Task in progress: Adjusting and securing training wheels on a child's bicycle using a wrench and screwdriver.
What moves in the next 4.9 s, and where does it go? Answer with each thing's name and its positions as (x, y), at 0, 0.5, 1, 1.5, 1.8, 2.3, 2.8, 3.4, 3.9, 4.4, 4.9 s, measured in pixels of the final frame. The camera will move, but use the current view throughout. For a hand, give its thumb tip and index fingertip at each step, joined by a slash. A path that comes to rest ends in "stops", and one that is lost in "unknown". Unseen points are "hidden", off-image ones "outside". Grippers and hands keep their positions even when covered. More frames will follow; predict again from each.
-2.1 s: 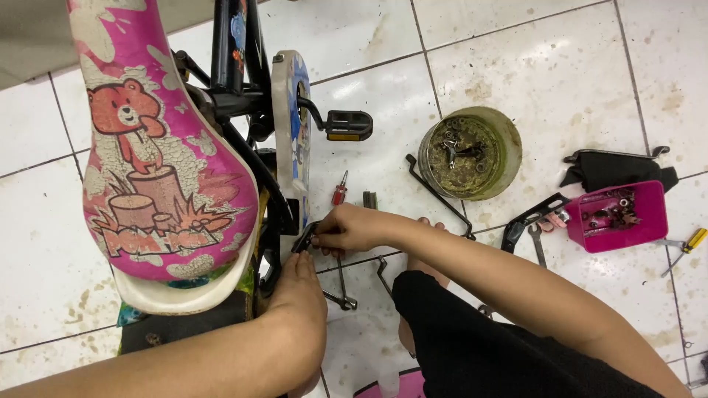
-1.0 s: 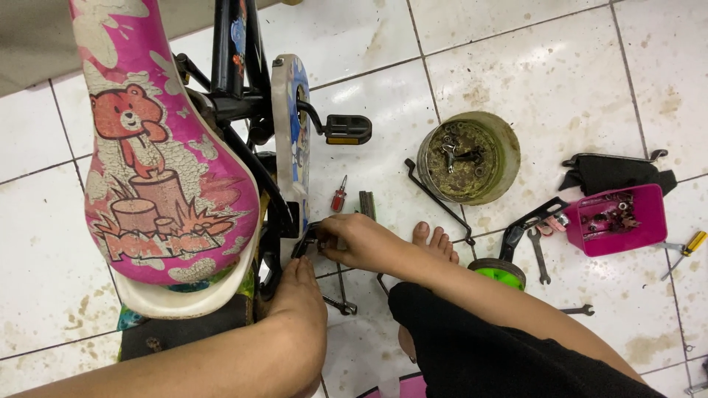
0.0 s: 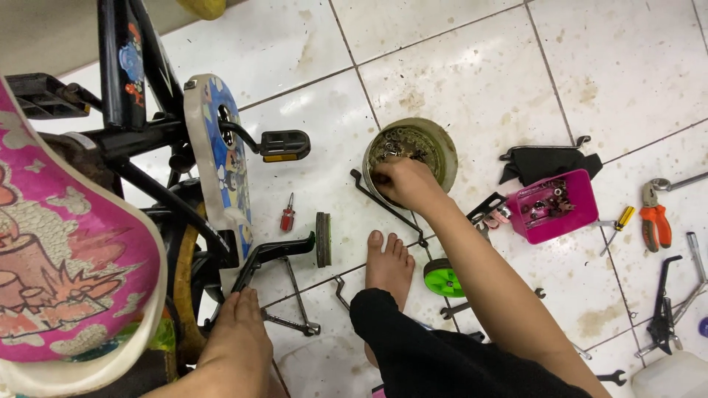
small metal nut: hidden (449, 154) (421, 185) (424, 195) (429, 205) (420, 176) hidden hidden hidden hidden hidden
left hand: (240, 364)/(252, 315) (274, 383)/(248, 324) (262, 362)/(251, 329) (264, 357)/(251, 326) (259, 355)/(249, 329) (256, 360)/(253, 326) (253, 362)/(254, 326) (279, 367)/(252, 320) (274, 358)/(252, 318) stops
right hand: (382, 186)/(377, 174) (461, 159)/(449, 144) (432, 187)/(415, 176) (437, 194)/(418, 184) (443, 205)/(418, 192) (429, 177)/(417, 177) (424, 167)/(420, 179) (403, 199)/(409, 196) (419, 188)/(409, 190) (423, 190)/(413, 181) (435, 170)/(438, 170)

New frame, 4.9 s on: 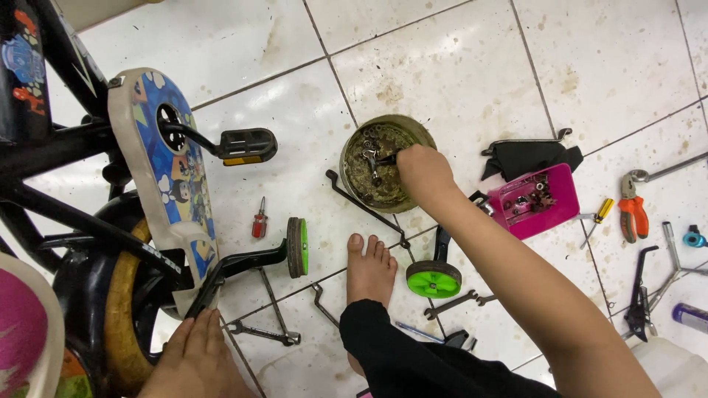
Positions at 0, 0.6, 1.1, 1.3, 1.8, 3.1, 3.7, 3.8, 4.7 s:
green training wheel with black bracket: (287, 250) (286, 253) (287, 255) (287, 254) (287, 249) (286, 253) (278, 246) (277, 243) (299, 219)
flanged metal nut: hidden (400, 189) (409, 208) (402, 190) hidden (380, 230) (282, 218) (285, 220) (325, 237)
left hand: (242, 380)/(219, 331) (242, 375)/(218, 334) (247, 385)/(218, 336) (246, 383)/(220, 334) (242, 380)/(217, 328) (244, 386)/(215, 332) outside/(214, 329) outside/(215, 326) (132, 246)/outside
right hand: (411, 170)/(414, 170) (405, 206)/(404, 181) (415, 227)/(414, 196) (404, 207)/(407, 184) (381, 193)/(389, 181) (389, 246)/(379, 218) (303, 232)/(280, 223) (291, 231)/(255, 215) (246, 265)/(246, 240)

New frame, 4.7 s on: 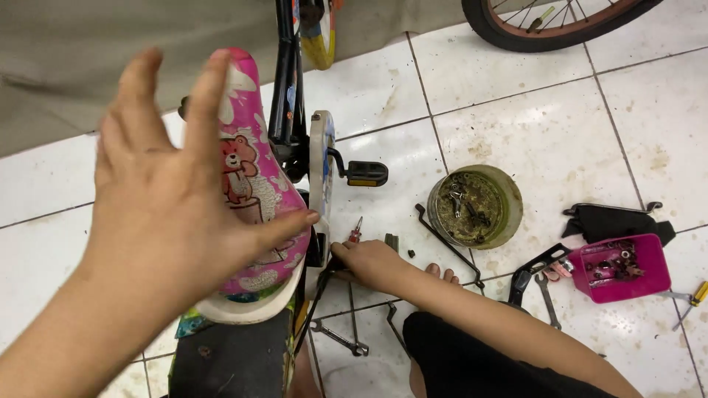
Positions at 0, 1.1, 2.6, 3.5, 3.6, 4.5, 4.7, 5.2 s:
child's bicycle with pink seat: (277, 199) (232, 191) (242, 190) (289, 194) (284, 198) (265, 192) (257, 192) (238, 196)
green training wheel with black bracket: (387, 243) (389, 260) (342, 251) (400, 257) (403, 257) (397, 250) (391, 248) (414, 255)
left hand: (304, 218)/(228, 63) (174, 201)/(157, 159) (207, 221)/(178, 164) (251, 268)/(220, 215) (245, 275)/(214, 225) (193, 228)/(190, 220) (182, 225)/(182, 218) (146, 207)/(84, 192)
right hand: (339, 275)/(342, 254) (329, 276)/(337, 251) (319, 187)/(321, 198) (363, 206)/(371, 215) (365, 209)/(374, 218) (339, 212)/(359, 221) (334, 209)/(355, 221) (396, 205)/(384, 218)

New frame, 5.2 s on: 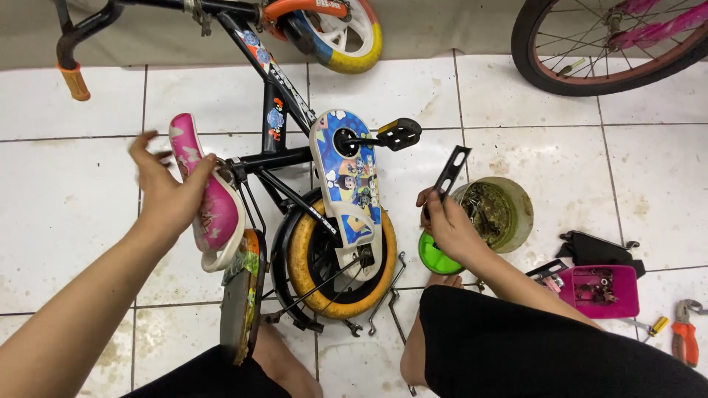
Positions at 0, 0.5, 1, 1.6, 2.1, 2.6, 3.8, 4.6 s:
child's bicycle with pink seat: (285, 166) (273, 157) stops
green training wheel with black bracket: (441, 243) (442, 241) (427, 228) (403, 233) (411, 234) (411, 237) (400, 245) (398, 246)
left hand: (217, 156)/(160, 132) (368, 249)/(366, 218) (340, 251)/(334, 252) (338, 251)/(328, 263) (335, 248)/(346, 243) (338, 260)/(343, 256) (349, 242)/(323, 201) (342, 248)/(322, 200)
right hand: (434, 196)/(416, 207) (388, 261)/(384, 246) (374, 247)/(385, 247) (395, 241)/(392, 221) (401, 249)/(404, 204) (444, 234)/(435, 228) (391, 262)/(390, 231) (387, 261)/(386, 227)

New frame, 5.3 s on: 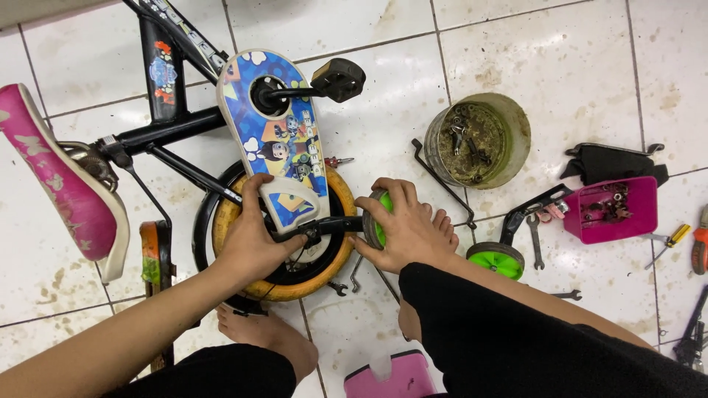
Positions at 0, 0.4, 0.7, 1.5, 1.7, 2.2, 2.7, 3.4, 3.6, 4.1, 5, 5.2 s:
green training wheel with black bracket: (374, 220) (380, 221) (383, 222) (381, 222) (384, 222) (389, 201) (389, 199) (389, 204) (386, 206) (389, 208) (391, 205) (381, 229)
flanged metal nut: hidden hidden hidden hidden (441, 166) (305, 231) hidden hidden hidden hidden hidden (316, 232)
right hand: (356, 239)/(358, 202) (378, 242)/(363, 185) (474, 137)/(459, 130) (409, 199)/(411, 191) (437, 169)/(435, 162) (322, 238)/(308, 227) (328, 225)/(315, 224) (321, 226)/(325, 228) (318, 225)/(317, 230) (324, 232)/(329, 227) (330, 225)/(324, 221) (372, 237)/(365, 214)

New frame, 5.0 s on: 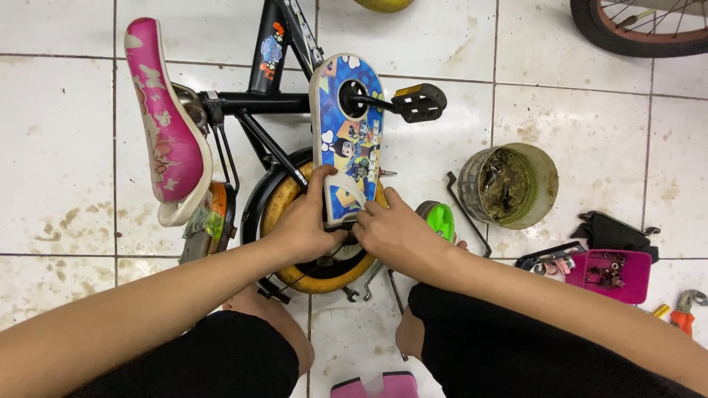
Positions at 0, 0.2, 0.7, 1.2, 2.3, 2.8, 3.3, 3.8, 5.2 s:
green training wheel with black bracket: (436, 221) (422, 241) (425, 234) (423, 234) (419, 233) stops
left hand: (346, 230)/(336, 172) (345, 233)/(338, 170) (333, 239)/(329, 167) (345, 233)/(334, 172) stops
right hand: (372, 229)/(367, 225) (427, 243)/(422, 222) (378, 296)/(394, 291) (352, 237)/(361, 239) (352, 227)/(356, 250) (352, 229)/(357, 250) (350, 228)/(355, 250) stops

